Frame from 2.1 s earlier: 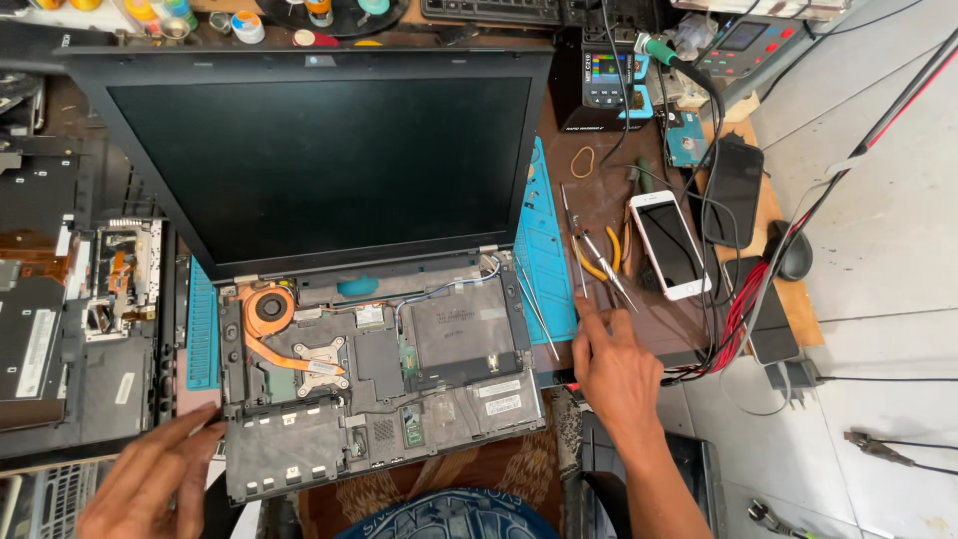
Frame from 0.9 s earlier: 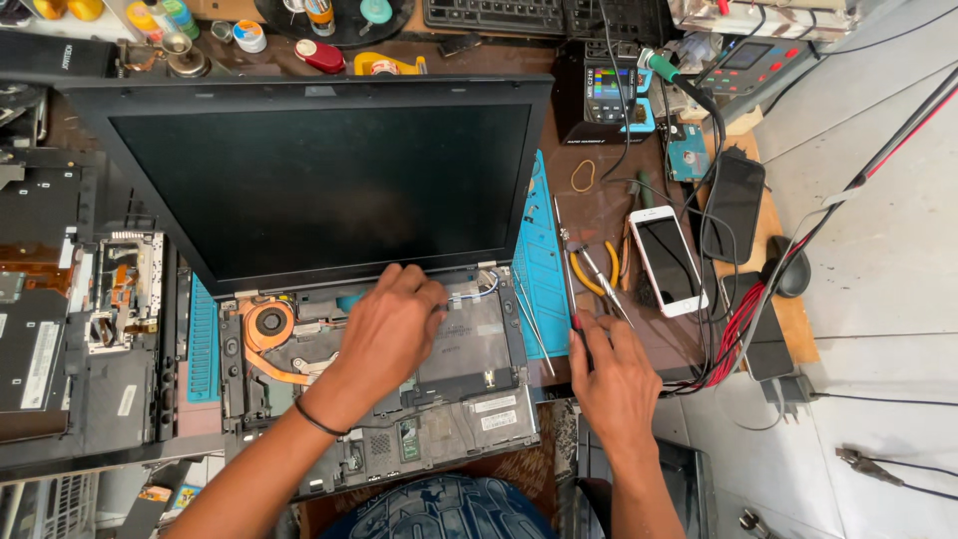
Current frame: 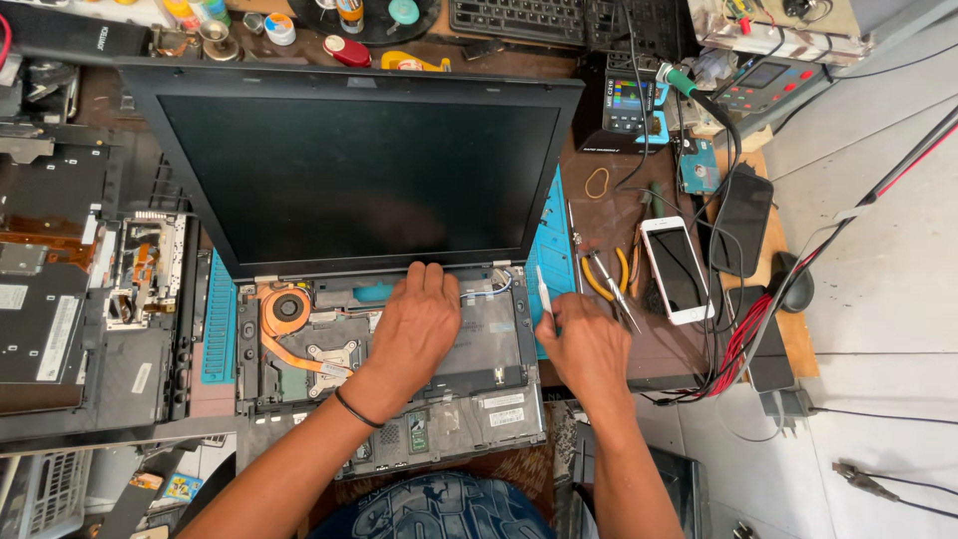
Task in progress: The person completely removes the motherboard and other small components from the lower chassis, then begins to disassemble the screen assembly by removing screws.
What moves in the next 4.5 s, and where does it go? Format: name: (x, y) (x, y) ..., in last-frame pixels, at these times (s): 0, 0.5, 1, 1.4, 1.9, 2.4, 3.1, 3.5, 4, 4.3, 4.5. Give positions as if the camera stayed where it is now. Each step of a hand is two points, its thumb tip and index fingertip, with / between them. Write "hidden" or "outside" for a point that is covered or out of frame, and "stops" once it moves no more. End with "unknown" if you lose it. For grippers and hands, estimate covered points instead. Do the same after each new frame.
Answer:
metal tweezers: (545, 299) (516, 306) (493, 297) (480, 291) (480, 295) (484, 299) (461, 301) (483, 310) (507, 301) stops
left hand: (437, 311)/(441, 305) (453, 312)/(448, 304) (454, 311)/(447, 302) (441, 311)/(447, 306) (443, 313)/(450, 306) (459, 321)/(466, 302) (459, 319)/(469, 300) (459, 317)/(469, 304) (460, 320)/(462, 319) stops
right hand: (549, 327)/(560, 323) (553, 326)/(529, 312) (529, 319)/(508, 311) (513, 310)/(501, 310) (511, 311)/(500, 310) (512, 305)/(505, 307) (500, 328)/(487, 326) (524, 322)/(516, 317) (536, 315)/(529, 315) stops

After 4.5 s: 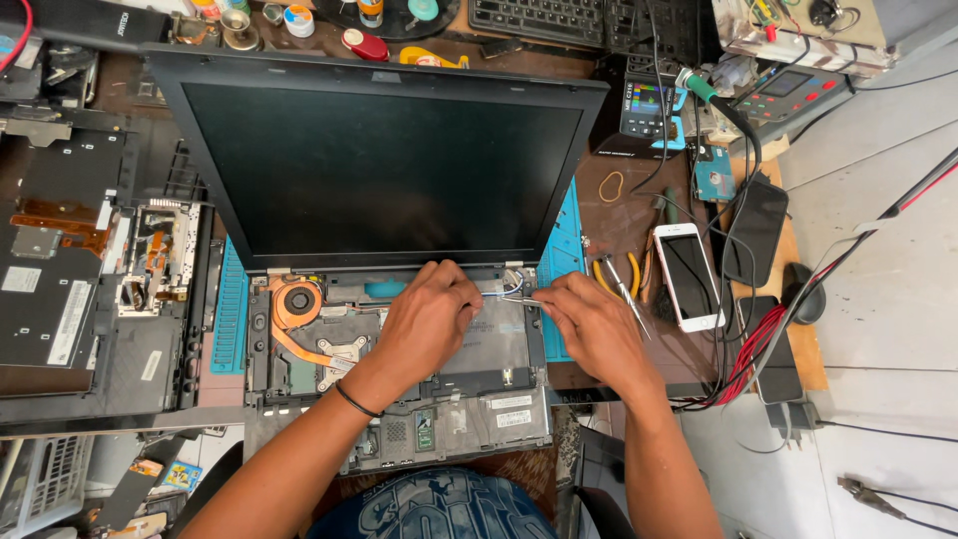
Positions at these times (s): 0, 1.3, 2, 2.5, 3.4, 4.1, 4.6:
metal tweezers: (527, 301) (511, 296) (542, 304) (561, 299) stops
blue and white antenna wires: (491, 293) (495, 294) (512, 286) (519, 281) (524, 271) (534, 282) hidden
left hand: (472, 318)/(472, 318) (493, 325)/(489, 301) (497, 296)/(501, 297) (502, 306)/(505, 296) (505, 300)/(511, 290) (527, 299)/(520, 298) (515, 312)/(518, 301)
right hand: (544, 314)/(537, 313) (534, 301)/(537, 313) (566, 325)/(552, 315) (577, 316)/(572, 309) (574, 313)/(570, 305) (579, 316)/(571, 304) (583, 318)/(577, 305)

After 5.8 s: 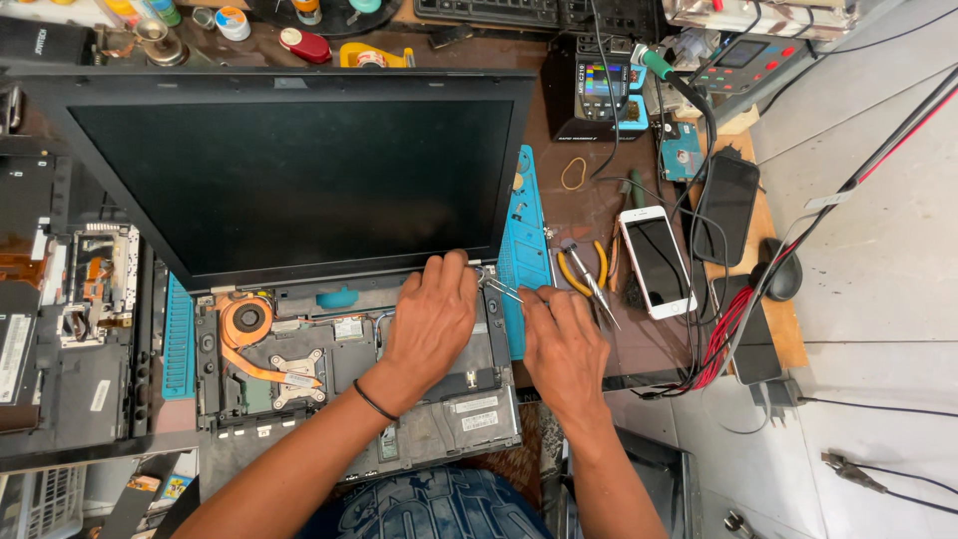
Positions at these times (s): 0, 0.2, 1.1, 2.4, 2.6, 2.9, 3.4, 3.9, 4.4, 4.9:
metal tweezers: (509, 290) (511, 294) (494, 291) (531, 302) (506, 305) (519, 297) (489, 288) (473, 298) (475, 300) (489, 297)
blue and white antenna wires: (479, 279) (477, 278) (468, 274) hidden hidden (479, 279) (467, 273) (455, 272) stops
left hand: (462, 292)/(463, 293) (456, 292)/(457, 290) (457, 291)/(458, 302) (466, 293)/(468, 290) (462, 290)/(466, 290) (470, 294)/(459, 299) (451, 292)/(446, 301) (436, 304)/(442, 299) (445, 314)/(434, 308) (444, 314)/(432, 311)
right hand: (529, 313)/(520, 303) (530, 316)/(523, 305) (529, 306)/(508, 300) (532, 322)/(535, 293) (478, 325)/(495, 277) (503, 310)/(502, 292) (482, 302)/(470, 285) (489, 303)/(470, 292) (490, 299)/(472, 298) (498, 293)/(474, 296)

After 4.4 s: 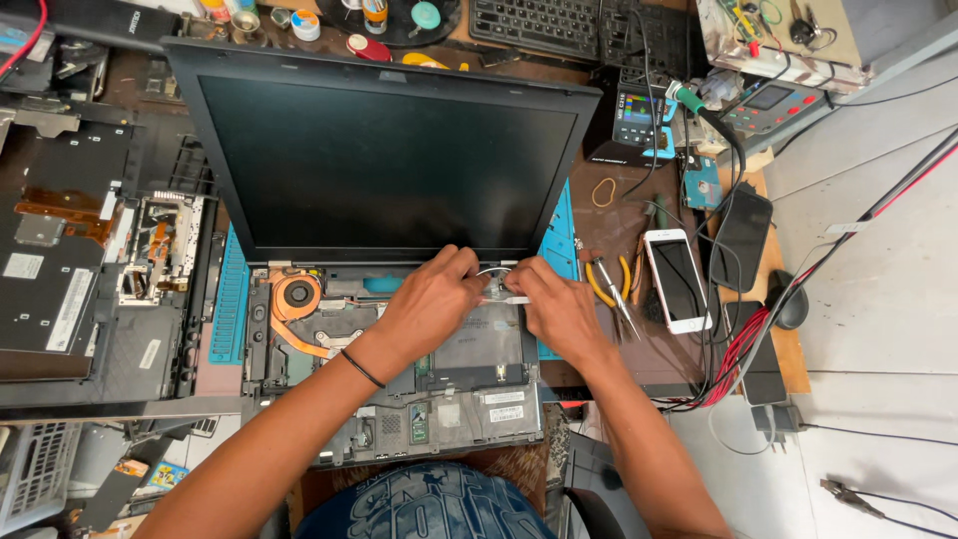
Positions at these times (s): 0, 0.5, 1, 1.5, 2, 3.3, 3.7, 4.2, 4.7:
metal tweezers: (510, 299) (524, 298) (533, 270) (603, 291) (558, 296) stops
blue and white antenna wires: (493, 271) (493, 271) (495, 275) (494, 287) (507, 281) (474, 301) stops
left hand: (484, 308)/(474, 302) (484, 308)/(472, 305) (476, 302)/(472, 308) (484, 315)/(490, 284) (499, 294)/(492, 285) (314, 301)/(318, 295) (221, 332)/(225, 321) (246, 325)/(251, 304) (278, 316)/(293, 303)
right hand: (527, 299)/(511, 295) (534, 294)/(513, 294) (539, 279)/(522, 271) (604, 321)/(608, 292) (552, 319)/(558, 286) (549, 334)/(547, 316) (544, 330)/(548, 308) (540, 333)/(539, 312) (544, 330)/(541, 310)

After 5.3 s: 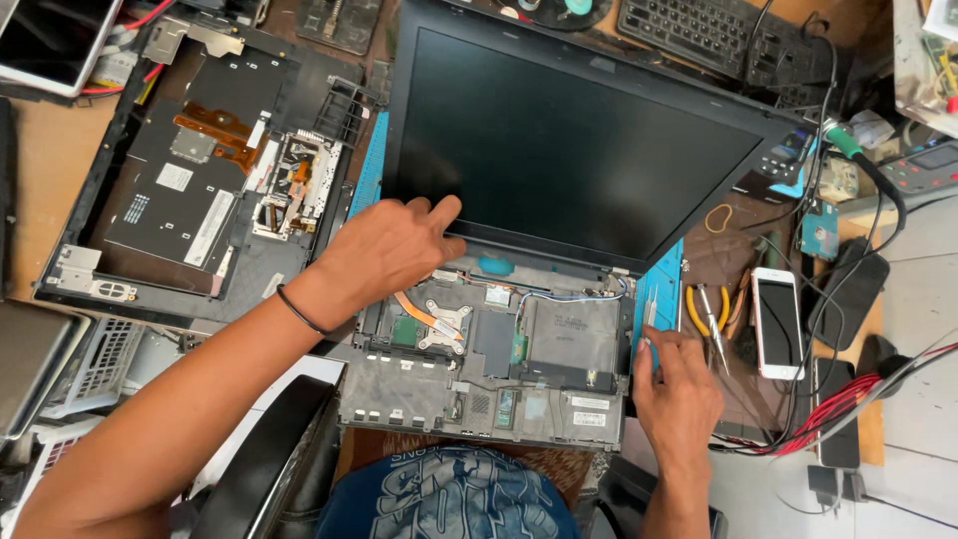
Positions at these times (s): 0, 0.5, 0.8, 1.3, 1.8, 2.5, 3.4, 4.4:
metal tweezers: (651, 310) (651, 310) (651, 310) (651, 310) (651, 310) (651, 310) (555, 297) (492, 284)
left hand: (416, 238)/(429, 261) (415, 249)/(432, 267) (417, 255)/(428, 266) (412, 255)/(427, 268) (418, 258)/(424, 269) (392, 276)/(431, 268) (434, 270)/(435, 283) (429, 268)/(435, 281)
right hand: (648, 355)/(644, 340) (639, 355)/(640, 334) (631, 352)/(630, 332) (621, 350)/(622, 332) (622, 346)/(620, 330) (654, 342)/(649, 325) (574, 326)/(568, 304) (503, 301)/(515, 298)

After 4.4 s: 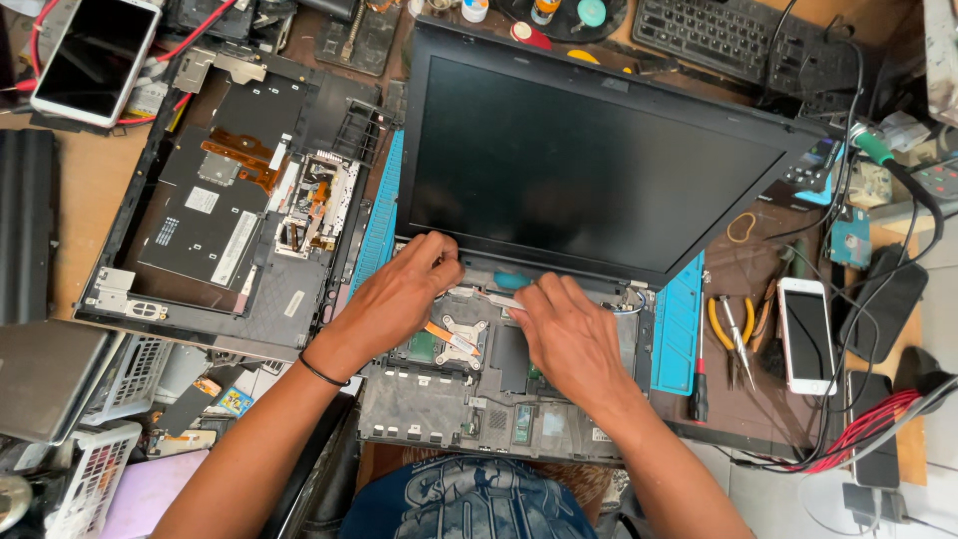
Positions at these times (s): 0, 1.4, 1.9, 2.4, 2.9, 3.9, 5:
metal tweezers: (504, 301) (512, 302) (506, 307) (501, 300) (502, 297) (500, 296) (527, 310)
right hand: (515, 318)/(527, 316) (521, 323)/(534, 320) (520, 324)/(528, 322) (517, 314)/(526, 318) (521, 313)/(527, 316) (517, 317)/(524, 317) (543, 330)/(545, 326)

